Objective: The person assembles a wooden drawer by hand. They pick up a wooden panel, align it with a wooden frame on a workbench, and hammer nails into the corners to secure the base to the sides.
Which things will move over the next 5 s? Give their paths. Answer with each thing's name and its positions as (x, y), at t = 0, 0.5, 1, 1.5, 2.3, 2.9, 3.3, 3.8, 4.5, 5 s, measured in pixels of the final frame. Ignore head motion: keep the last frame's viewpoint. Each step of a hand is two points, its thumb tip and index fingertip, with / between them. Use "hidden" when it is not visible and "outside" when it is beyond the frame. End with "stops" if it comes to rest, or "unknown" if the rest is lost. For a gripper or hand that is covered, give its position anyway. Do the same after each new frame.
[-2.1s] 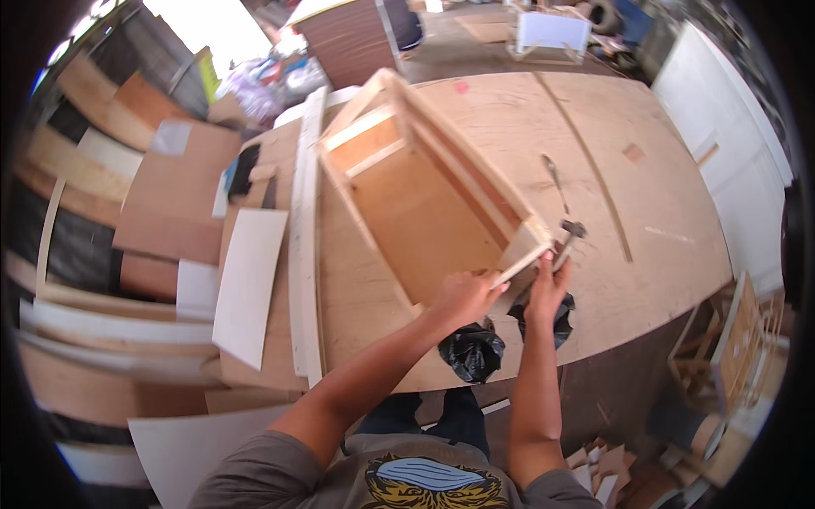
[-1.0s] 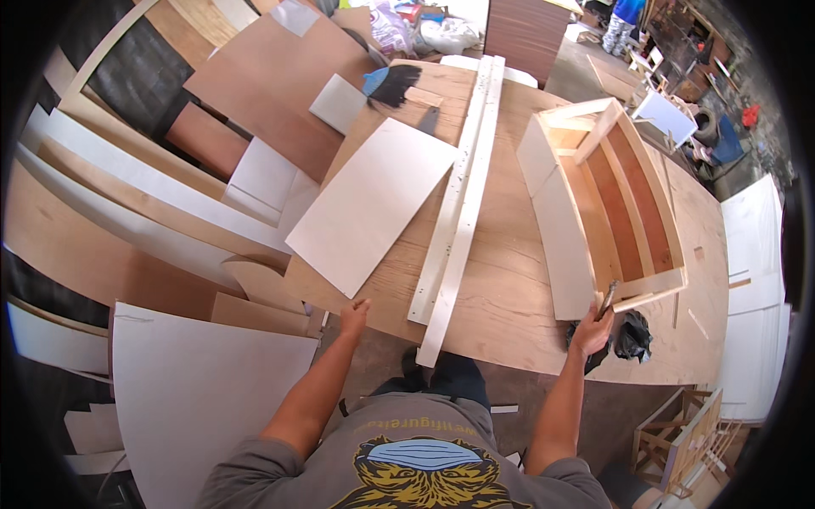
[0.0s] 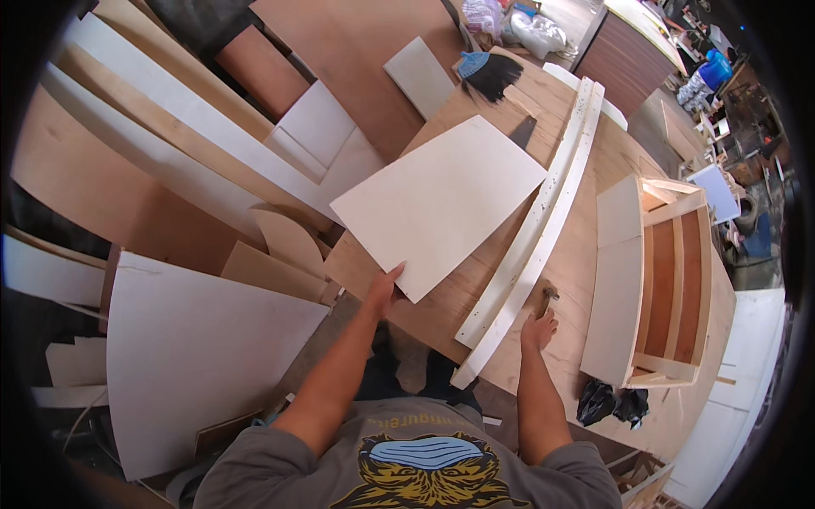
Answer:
white rectangular panel: (439, 206) (400, 161) (424, 152) (456, 166) (433, 217) (432, 202) stops
hand saw with green handle: (522, 132) (522, 132) (509, 165) (581, 182) (580, 197) stops
blue broom head with black bristles: (488, 74) (488, 74) (488, 74) (488, 74) (488, 74) (488, 74) (488, 74) (489, 74) (372, 134) (330, 204)
left hand: (403, 262)/(406, 260) (336, 224)/(344, 211) (345, 225)/(349, 209) (383, 227)/(387, 214) (399, 295)/(401, 300) (394, 276)/(392, 274) (405, 186)/(404, 188) (399, 153)/(402, 158) (367, 148)/(365, 152) (321, 233)/(317, 225)
right hand: (533, 316)/(549, 310) (460, 245)/(480, 231) (488, 196)/(501, 189) (563, 221)/(575, 213) (465, 265)/(470, 261) (445, 248)/(459, 238) (435, 164)/(449, 149) (457, 110)/(469, 99) (390, 168)/(383, 146) (320, 215)/(329, 213)

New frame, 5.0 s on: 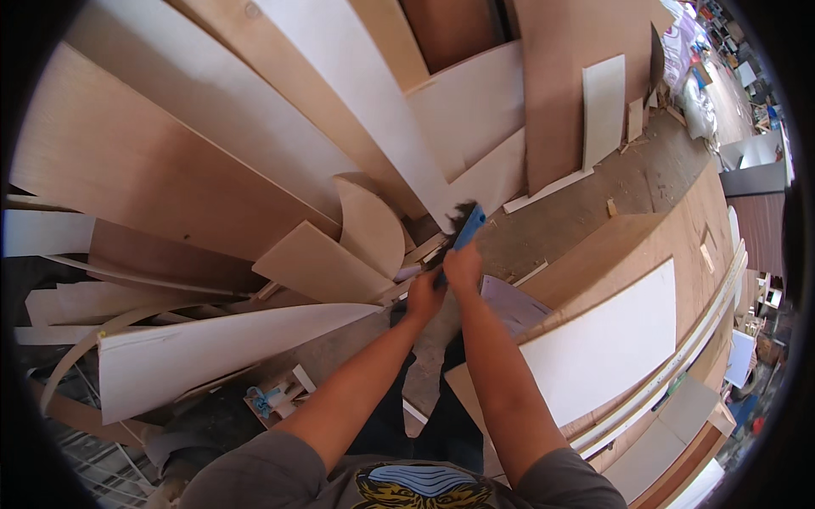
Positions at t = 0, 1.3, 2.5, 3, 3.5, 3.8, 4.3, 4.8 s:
blue broom head with black bristles: (463, 229) (424, 229) (424, 229) hidden hidden hidden hidden hidden
left hand: (445, 280)/(441, 263) (398, 278)/(397, 272) (296, 380)/(308, 375) (282, 411)/(293, 405) (274, 422)/(283, 417) (246, 411)/(255, 406) (235, 413)/(243, 407) (245, 418)/(254, 413)
right hand: (451, 250)/(462, 249) (405, 265)/(410, 258) (302, 371)/(306, 361) (272, 396)/(275, 386) (266, 406)/(269, 398) (239, 396)/(239, 386) (205, 391)/(196, 379) (208, 386)/(210, 383)

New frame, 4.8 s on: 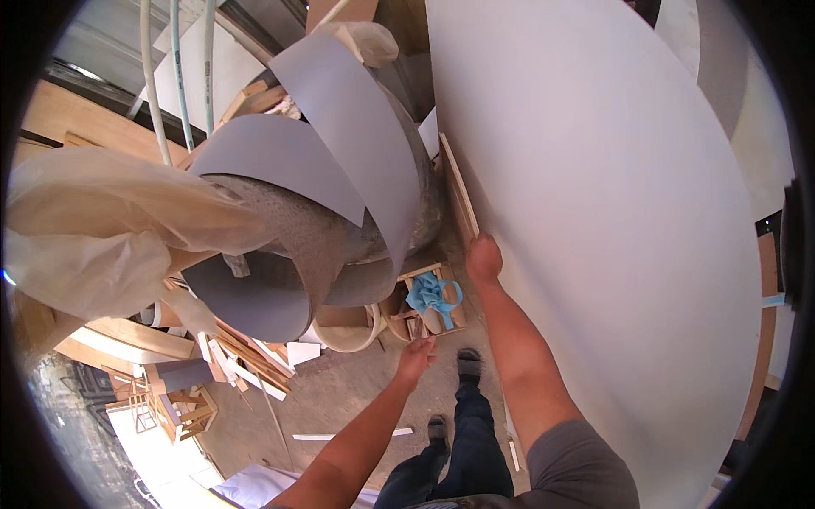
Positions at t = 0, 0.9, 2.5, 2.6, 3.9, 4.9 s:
brown plywood panel with framed underside: (458, 197) (514, 427) outside outside outside outside
left hand: (431, 338)/(434, 340) (495, 345)/(491, 311) outside outside outside outside
right hand: (474, 237)/(479, 239) outside outside outside outside outside

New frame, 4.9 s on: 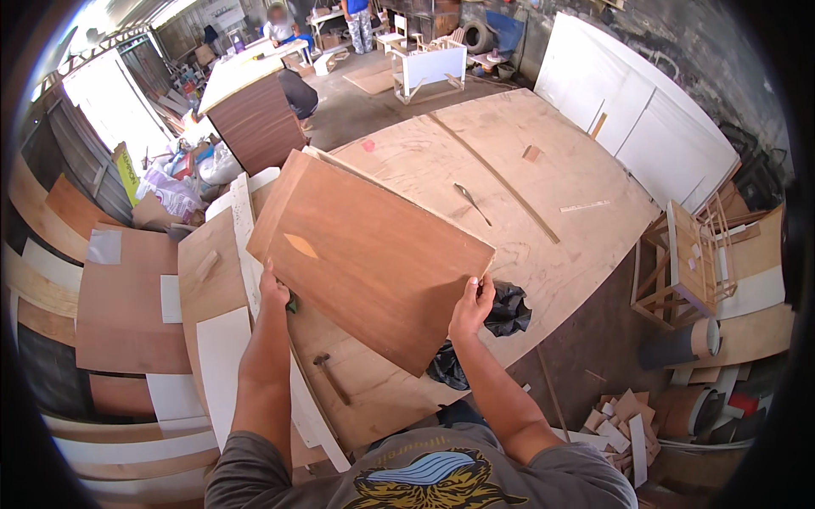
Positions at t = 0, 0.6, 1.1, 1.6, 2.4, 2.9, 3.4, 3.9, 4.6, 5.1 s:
left hand: (272, 257)/(278, 257) (282, 249)/(283, 247) (281, 253)/(286, 252) (288, 257)/(289, 254) (285, 260)/(290, 255) (302, 265)/(310, 267) (337, 299)/(351, 303) (361, 306)/(367, 310) stops
right hand: (476, 280)/(484, 273) (498, 261)/(492, 260) (528, 273)/(533, 274) (478, 251)/(488, 240) (478, 237)/(480, 235) (480, 232)/(483, 231) (485, 226)/(487, 224) (478, 225)/(482, 224) (385, 356)/(383, 319) (467, 247)/(472, 222)

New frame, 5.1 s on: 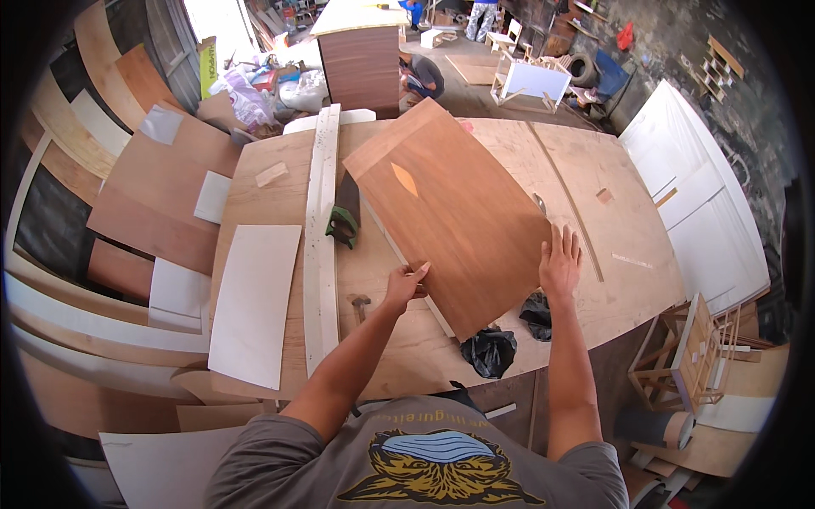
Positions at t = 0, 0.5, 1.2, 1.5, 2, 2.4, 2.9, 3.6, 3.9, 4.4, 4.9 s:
brown plywood panel with framed underside: (451, 216) (453, 212) (457, 202) (449, 214) (448, 217) (451, 218) (449, 218) (475, 171) (506, 153) (516, 150) (507, 146)
left hand: (427, 263)/(423, 270) (413, 231)/(422, 244) (424, 215)/(429, 232) (409, 250)/(419, 265) (413, 260)/(423, 272) (417, 261)/(424, 272) (415, 260)/(419, 267) (461, 147)/(461, 157) (507, 108)/(493, 127) (522, 98)/(506, 119) (513, 104)/(503, 129)
right hand: (545, 245)/(556, 226) (557, 240)/(559, 226) (560, 236)/(561, 224) (553, 242)/(558, 225) (549, 247)/(557, 226) (546, 249)/(556, 227) (546, 249)/(559, 228) (562, 234)/(556, 229) (573, 229)/(563, 226) stops

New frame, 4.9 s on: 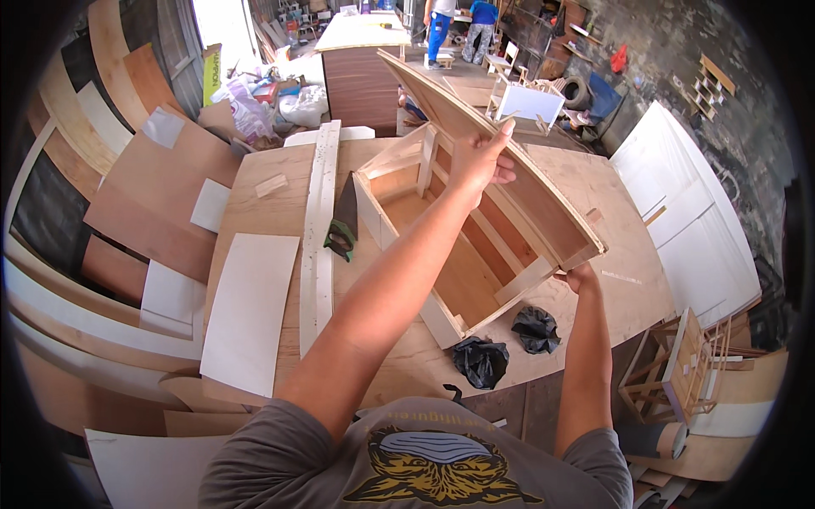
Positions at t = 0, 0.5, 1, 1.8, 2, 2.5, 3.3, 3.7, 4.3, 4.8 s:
brown plywood panel with framed underside: (503, 165) (494, 168) (458, 212) (450, 232) (448, 232) (451, 232) (449, 234) (444, 240) (343, 263) (282, 329)
left hand: (511, 125)/(501, 148) (499, 138)/(491, 160) (426, 213)/(432, 225) (408, 270)/(413, 271) (412, 272)/(414, 273) (411, 270)/(419, 275) (407, 269)/(413, 275) (393, 277)/(402, 281) (307, 291)/(325, 287) (258, 327)/(271, 316)
right hand: (567, 245)/(559, 244) (567, 250)/(559, 245) (556, 252)/(549, 243) (550, 257)/(549, 246) (549, 257)/(549, 246) (551, 258)/(549, 246) (546, 259)/(552, 247) (530, 265)/(534, 269) (444, 343)/(450, 336) (372, 386)/(371, 379)

